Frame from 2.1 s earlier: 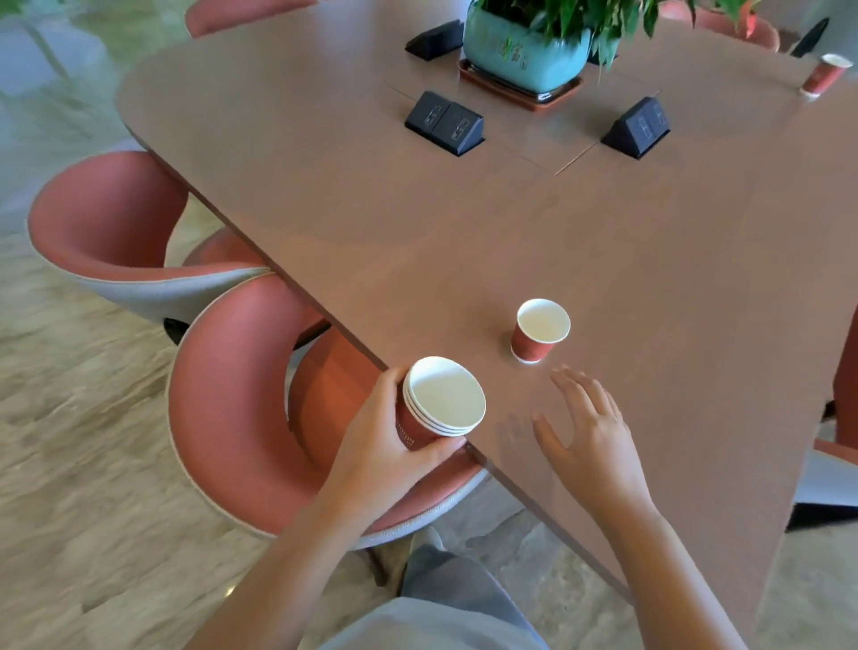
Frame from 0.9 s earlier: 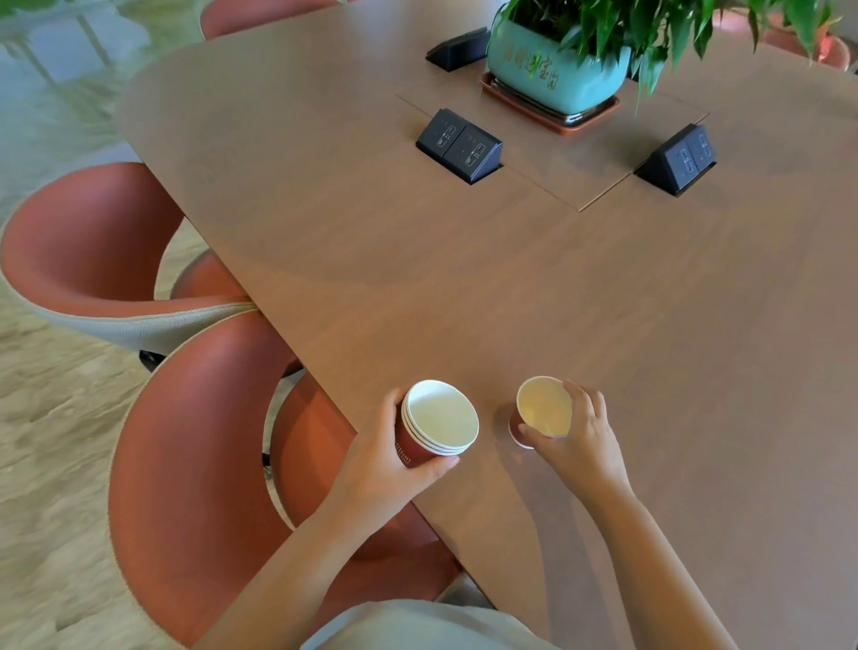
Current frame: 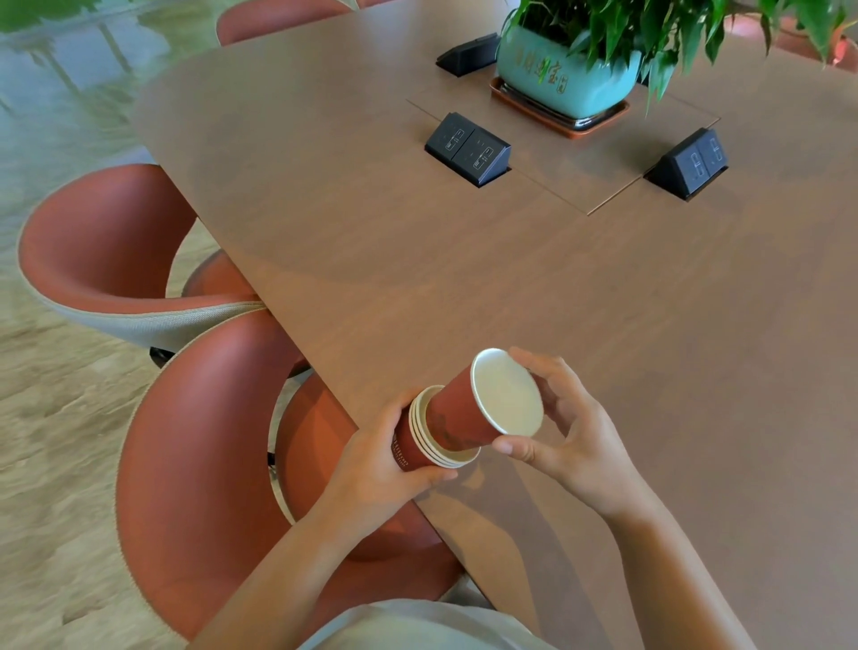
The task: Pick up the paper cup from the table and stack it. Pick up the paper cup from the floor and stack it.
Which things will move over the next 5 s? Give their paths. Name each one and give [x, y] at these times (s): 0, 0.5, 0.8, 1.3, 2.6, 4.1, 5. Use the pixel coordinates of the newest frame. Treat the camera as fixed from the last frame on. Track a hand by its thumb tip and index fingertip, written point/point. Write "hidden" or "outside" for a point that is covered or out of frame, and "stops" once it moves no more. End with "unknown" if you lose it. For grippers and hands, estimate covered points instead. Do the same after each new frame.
stack of red paper cups: [426, 434] [433, 431] [422, 427] [276, 482] outside outside outside
red paper cup: [485, 399] [464, 418] [445, 419] hidden hidden hidden hidden
left hand: [470, 469]/[444, 388] [477, 465]/[445, 377] [463, 465]/[426, 379] [325, 523]/[257, 449] outside outside outside
right hand: [494, 439]/[506, 351] [461, 465]/[467, 375] [443, 463]/[441, 374] [337, 461]/[328, 411] outside outside outside

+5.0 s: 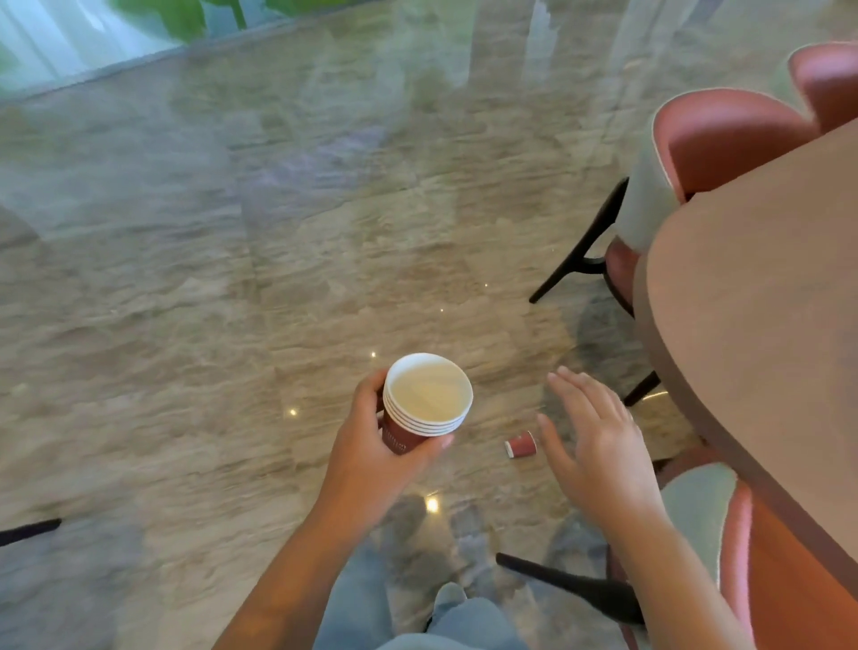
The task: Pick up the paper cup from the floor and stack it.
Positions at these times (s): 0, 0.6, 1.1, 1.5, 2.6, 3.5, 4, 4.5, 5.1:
stack of red paper cups: [422, 402] [366, 196] [475, 172] [531, 182] [518, 326] [513, 376] [508, 377] stops
red paper cup: [521, 445] [521, 445] [521, 445] [521, 445] [521, 445] [520, 442] [518, 436] [526, 397] [518, 384]
left hand: [452, 442]/[408, 373] [374, 224]/[363, 180] [472, 197]/[481, 153] [523, 201]/[535, 170] [513, 339]/[527, 320] [505, 385]/[520, 372] [500, 385]/[515, 374] [495, 390]/[514, 378] [494, 390]/[513, 378]
right hand: [542, 426]/[553, 384] [442, 250]/[462, 225] [532, 248]/[558, 236] [573, 265]/[600, 262] [520, 396]/[536, 405] [522, 436]/[542, 454] [520, 427]/[542, 445] [520, 392]/[547, 408] [506, 381]/[532, 389]

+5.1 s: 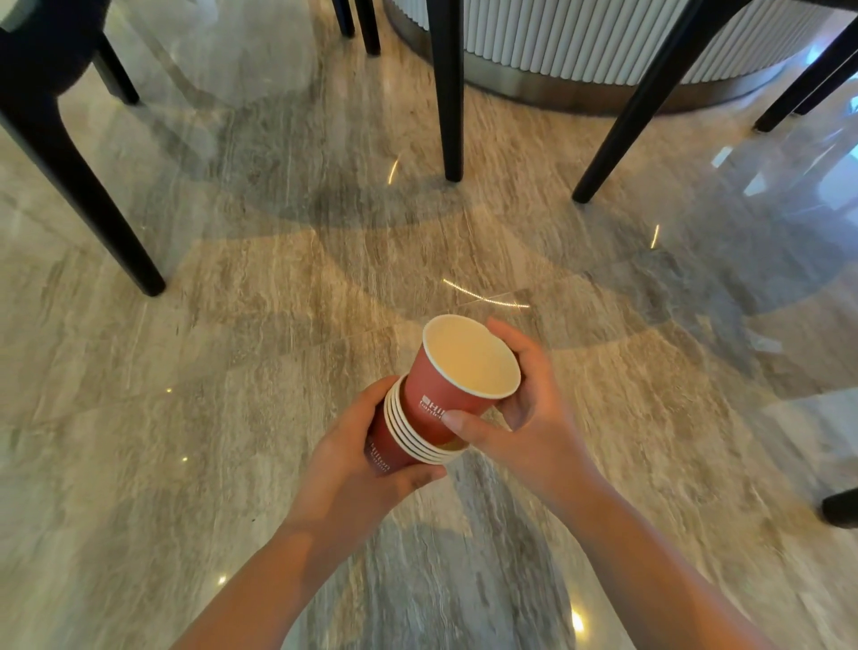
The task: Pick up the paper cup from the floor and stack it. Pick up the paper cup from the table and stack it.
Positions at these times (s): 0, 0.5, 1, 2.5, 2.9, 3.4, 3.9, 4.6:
stack of red paper cups: [405, 432] [411, 420] [422, 392] hidden hidden hidden hidden hidden
red paper cup: [457, 377] [443, 397] [445, 378] hidden hidden hidden hidden hidden
left hand: [445, 476]/[418, 391] [456, 470]/[423, 375] [464, 450]/[427, 350] unknown
right hand: [440, 424]/[481, 328] [442, 435]/[460, 345] [443, 416]/[448, 342] unknown

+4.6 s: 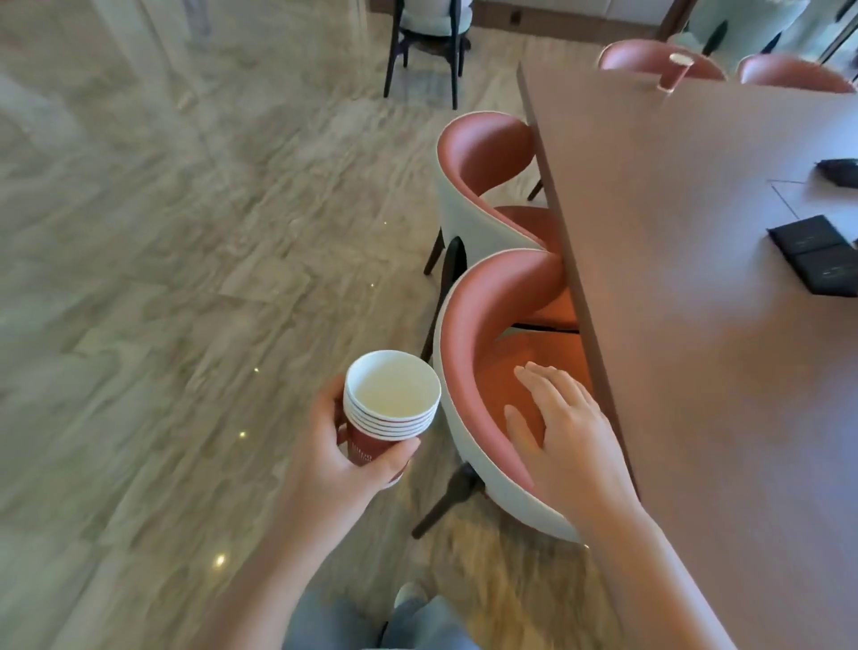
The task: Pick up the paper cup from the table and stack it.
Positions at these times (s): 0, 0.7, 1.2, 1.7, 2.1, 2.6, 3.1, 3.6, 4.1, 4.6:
stack of red paper cups: [387, 410] [243, 132] [322, 48] [368, 20] outside outside outside outside outside outside
left hand: [420, 451]/[373, 381] [262, 155]/[234, 119] [327, 45]/[322, 46] [374, 24]/[368, 16] outside outside outside outside outside outside
right hand: [513, 409]/[518, 370] [314, 135]/[325, 120] [372, 68]/[381, 60] [410, 29]/[420, 23] outside outside outside outside outside [670, 23]/[686, 26]

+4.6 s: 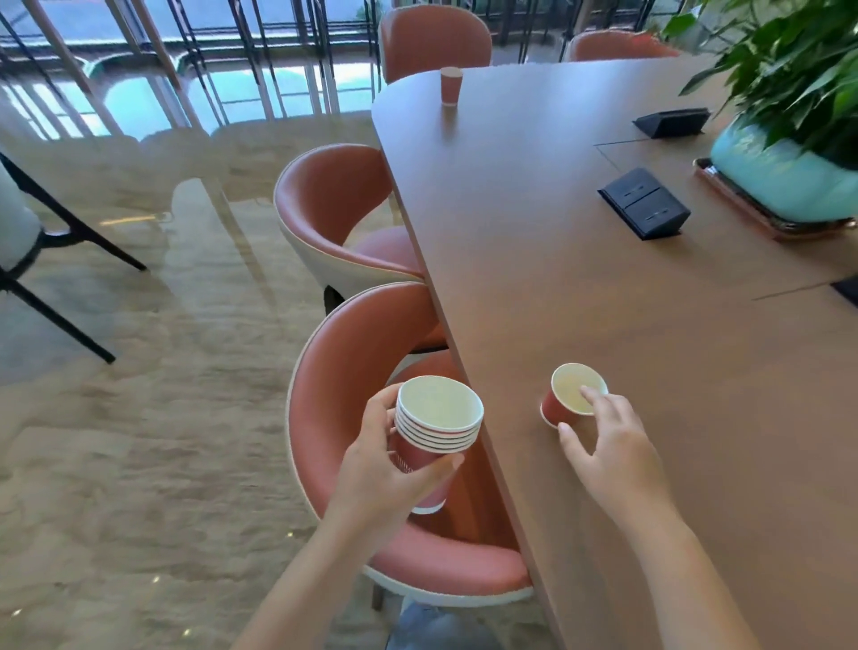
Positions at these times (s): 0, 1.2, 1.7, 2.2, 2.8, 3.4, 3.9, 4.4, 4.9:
stack of red paper cups: [436, 436] [482, 382] [466, 379] [453, 387] [386, 392] [141, 400] outside outside [86, 92]
red paper cup: [571, 394] [563, 381] [541, 332] [499, 359] [411, 375] hidden hidden hidden hidden
left hand: [463, 465]/[422, 388] [503, 406]/[472, 343] [481, 418]/[464, 344] [476, 429]/[465, 346] [422, 433]/[390, 353] [166, 435]/[134, 368] outside outside [95, 108]/[79, 75]
right hand: [563, 426]/[584, 387] [544, 384]/[582, 346] [551, 341]/[566, 291] [498, 371]/[498, 315] [396, 398]/[390, 344] [156, 380]/[174, 349] [49, 341]/[66, 307] [103, 262]/[114, 241] [189, 119]/[200, 106]

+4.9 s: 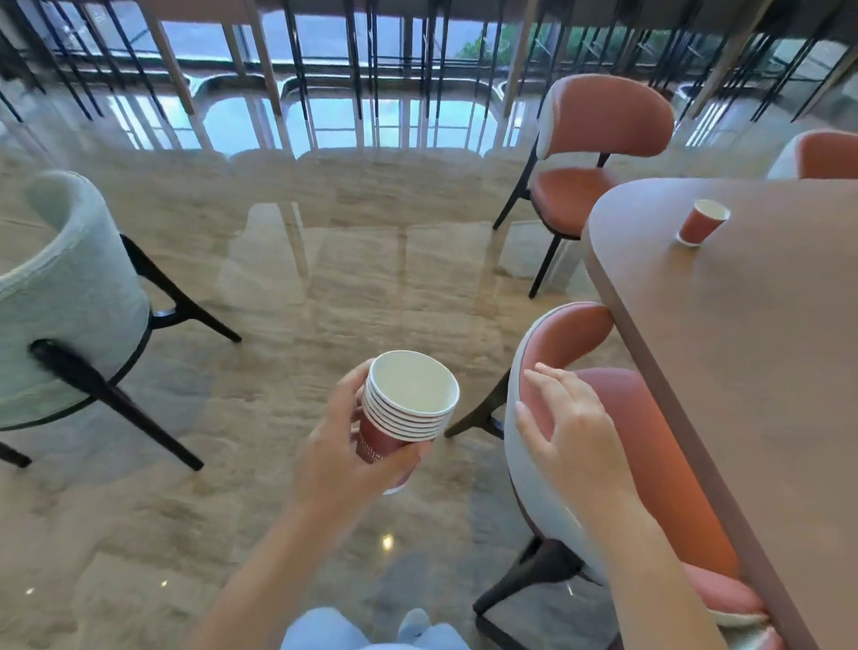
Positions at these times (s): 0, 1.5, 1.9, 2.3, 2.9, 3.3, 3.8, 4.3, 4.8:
stack of red paper cups: [405, 411] [493, 89] [543, 99] [589, 75] [662, 100] [707, 117] [721, 133] [715, 139] [719, 134]
red paper cup: [701, 222] [701, 222] [701, 222] [701, 222] [701, 222] [701, 222] [706, 223] [704, 229] [740, 167]
left hand: [428, 456]/[388, 364] [495, 105]/[497, 73] [539, 115]/[551, 83] [580, 86]/[598, 65] [649, 110]/[677, 91] [691, 129]/[726, 106] [704, 142]/[739, 125] [699, 147]/[732, 133] [697, 146]/[738, 126]
right hand: [521, 409]/[530, 374] [539, 121]/[549, 115] [586, 140]/[598, 136] [615, 112]/[628, 110] [676, 136]/[694, 136] [708, 173]/[733, 181] [705, 192]/[738, 208] [703, 202]/[737, 213] [732, 144]/[776, 144]

